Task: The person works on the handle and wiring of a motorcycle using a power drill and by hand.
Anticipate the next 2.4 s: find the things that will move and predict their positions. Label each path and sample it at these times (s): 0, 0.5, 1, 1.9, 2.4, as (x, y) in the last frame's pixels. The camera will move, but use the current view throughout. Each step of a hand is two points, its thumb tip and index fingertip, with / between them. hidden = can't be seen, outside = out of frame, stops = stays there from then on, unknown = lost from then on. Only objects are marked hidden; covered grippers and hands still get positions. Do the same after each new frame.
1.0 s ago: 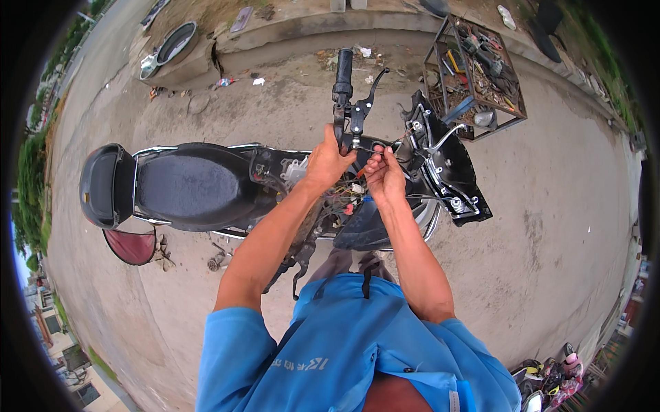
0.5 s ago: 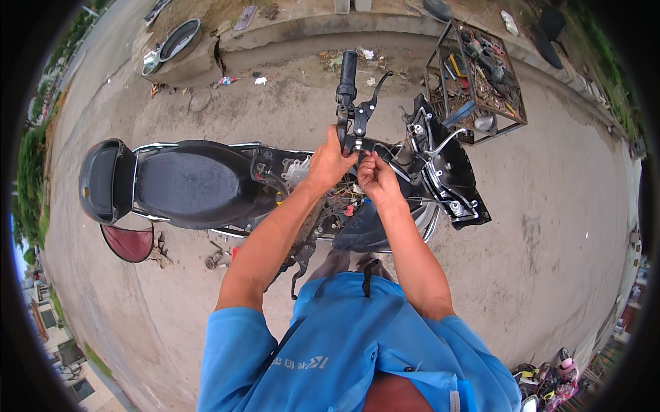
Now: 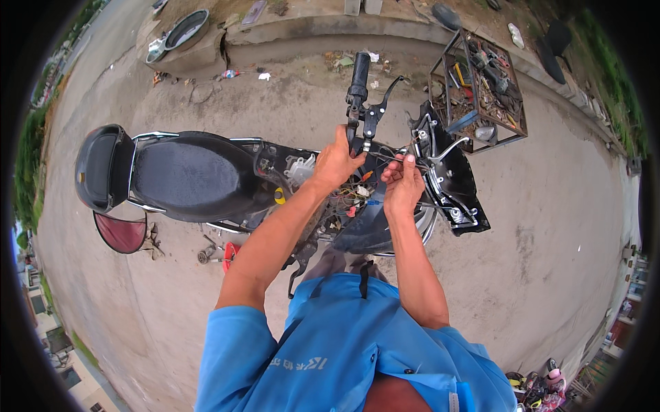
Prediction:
right hand: (411, 155)/(396, 157) (354, 150)/(362, 150) (403, 157)/(395, 158) (406, 156)/(395, 147) (381, 153)/(384, 154)

